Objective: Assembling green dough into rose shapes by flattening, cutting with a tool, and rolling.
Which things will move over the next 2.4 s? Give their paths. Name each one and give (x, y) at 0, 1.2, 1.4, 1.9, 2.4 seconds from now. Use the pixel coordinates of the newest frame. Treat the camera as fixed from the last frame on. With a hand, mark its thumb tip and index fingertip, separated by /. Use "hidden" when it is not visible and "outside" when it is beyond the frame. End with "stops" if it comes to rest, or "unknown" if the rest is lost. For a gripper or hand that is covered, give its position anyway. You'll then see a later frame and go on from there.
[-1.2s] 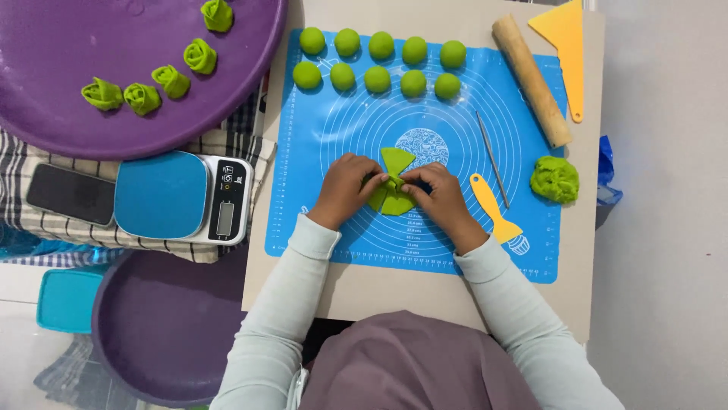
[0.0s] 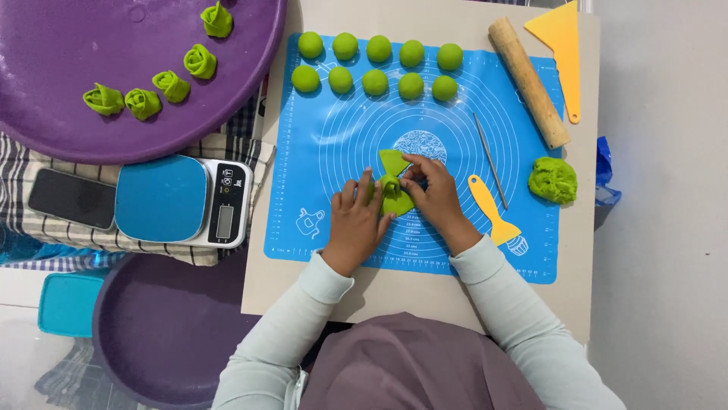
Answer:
left hand: (392, 211)/(379, 186) (366, 191)/(366, 185) (377, 197)/(375, 191) (382, 192)/(378, 177) (383, 193)/(385, 176)
right hand: (402, 182)/(402, 158) (421, 189)/(419, 181) (407, 207)/(408, 198) (407, 197)/(408, 181) (395, 187)/(396, 175)

